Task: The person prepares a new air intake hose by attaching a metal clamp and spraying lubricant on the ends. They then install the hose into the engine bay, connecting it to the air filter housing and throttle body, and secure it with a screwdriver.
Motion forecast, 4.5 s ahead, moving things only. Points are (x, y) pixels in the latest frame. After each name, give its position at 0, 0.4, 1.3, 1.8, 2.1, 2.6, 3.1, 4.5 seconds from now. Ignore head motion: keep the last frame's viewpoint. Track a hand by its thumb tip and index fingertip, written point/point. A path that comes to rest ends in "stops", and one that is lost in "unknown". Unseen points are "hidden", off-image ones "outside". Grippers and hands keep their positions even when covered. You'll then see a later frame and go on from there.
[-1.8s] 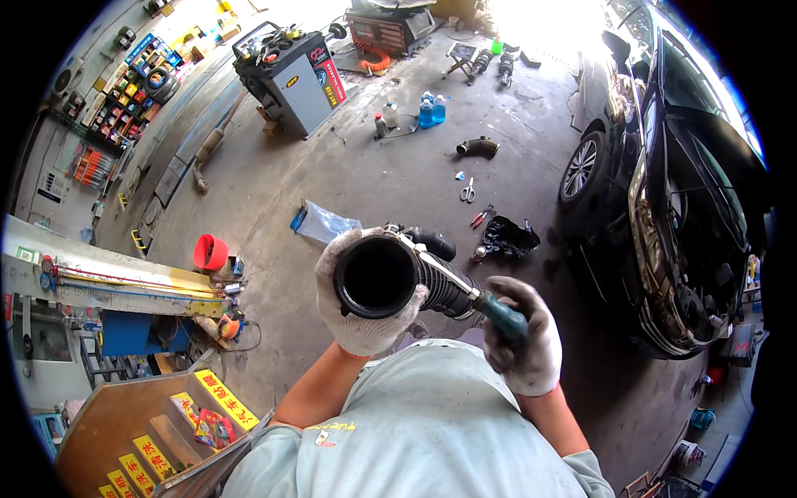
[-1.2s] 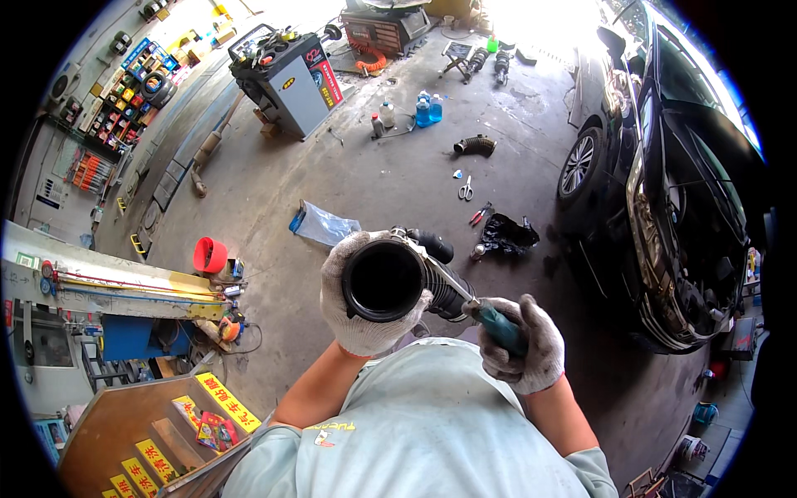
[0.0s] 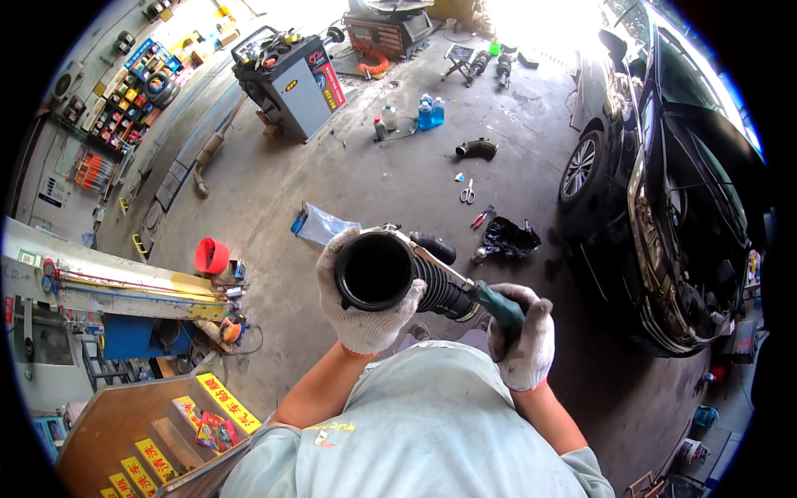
black ribbed air intake hose: (417, 275) (419, 276) (418, 278) (405, 305) (508, 302) (675, 399) (691, 406) (730, 353)
left hand: (419, 286)/(347, 238) (423, 286)/(353, 238) (418, 280)/(352, 234) (407, 281)/(349, 237) (520, 297)/(482, 210) (685, 366)/(685, 355) (712, 379)/(706, 387) (759, 316)/(757, 318)
right hand: (535, 300)/(499, 288) (530, 310)/(517, 279) (525, 291)/(507, 283) (487, 296)/(483, 299) (543, 307)/(513, 300) (655, 448)/(681, 421) (662, 462)/(665, 442) (730, 360)/(730, 353)

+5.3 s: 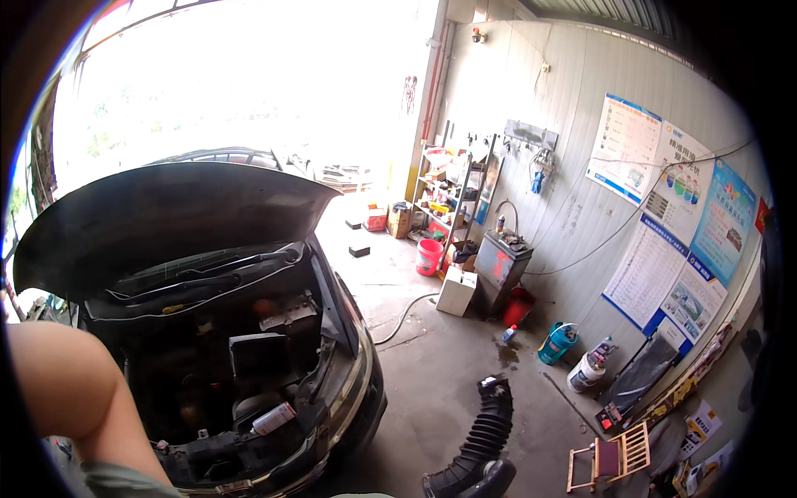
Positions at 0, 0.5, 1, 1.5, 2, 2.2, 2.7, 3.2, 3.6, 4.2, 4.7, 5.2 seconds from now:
black ribbed air intake hose: (486, 442) (454, 416) (382, 444) (275, 376) (239, 316) (238, 316) (261, 319) (255, 339) (250, 339) (267, 356) (260, 350) (257, 345)
left hand: (69, 259)/(99, 230) (48, 263)/(75, 222) unknown
right hand: (488, 444)/(466, 437) (477, 421)/(446, 420) (402, 447)/(369, 445) (293, 389)/(293, 382) (248, 299)/(243, 311) (243, 304)/(241, 315) (254, 298)/(251, 308) (250, 327)/(243, 331) (248, 327)/(244, 332) (263, 339)/(266, 339) unknown

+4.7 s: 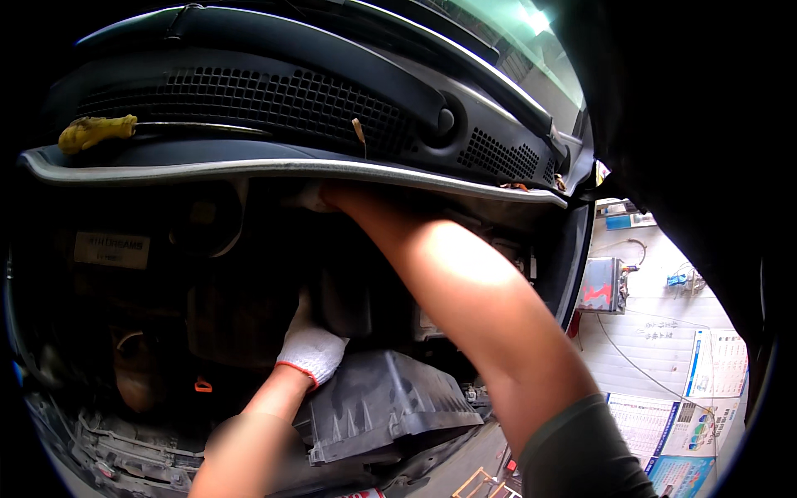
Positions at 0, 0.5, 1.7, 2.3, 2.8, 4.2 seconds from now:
black ribbed air intake hose: (334, 280) (335, 275) (332, 275) (333, 281) (335, 277) (343, 265)
left hand: (342, 322)/(299, 275) (364, 296)/(313, 255) (355, 283)/(306, 257) (349, 316)/(317, 290) (363, 312)/(323, 286) (365, 307)/(332, 285)

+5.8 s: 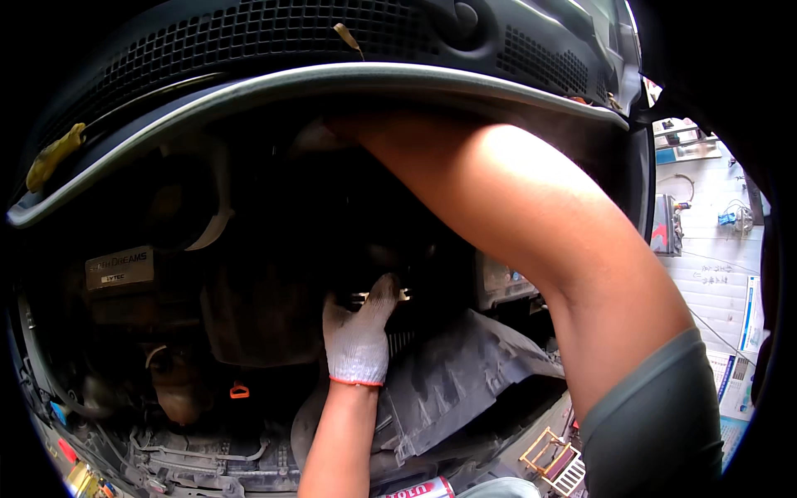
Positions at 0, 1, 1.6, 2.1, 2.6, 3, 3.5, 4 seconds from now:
black ribbed air intake hose: (380, 237) (374, 226) (365, 226) (363, 236) (357, 238) (369, 226) (423, 218) (430, 220)
left hand: (390, 280)/(371, 267) (343, 262)/(372, 250) (346, 257)/(369, 248) (396, 289)/(377, 262) (377, 275)/(362, 253) (353, 252)/(375, 244) (376, 240)/(412, 247) (376, 247)/(413, 262)

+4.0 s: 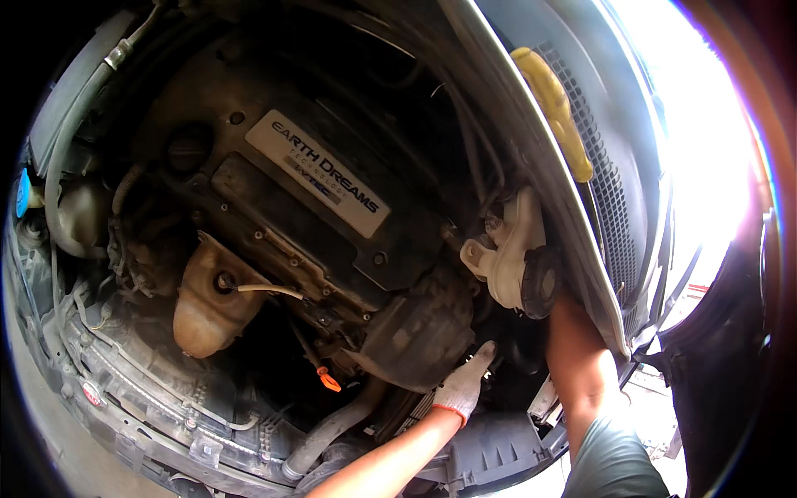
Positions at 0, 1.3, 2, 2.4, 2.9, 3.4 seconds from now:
black ribbed air intake hose: (517, 342) (467, 325) (468, 305) (488, 307) stops
left hand: (490, 340)/(470, 352) (455, 334)/(464, 326) (467, 320)/(464, 317) (478, 321)/(475, 334) (469, 312)/(473, 309) (478, 334)/(460, 307)

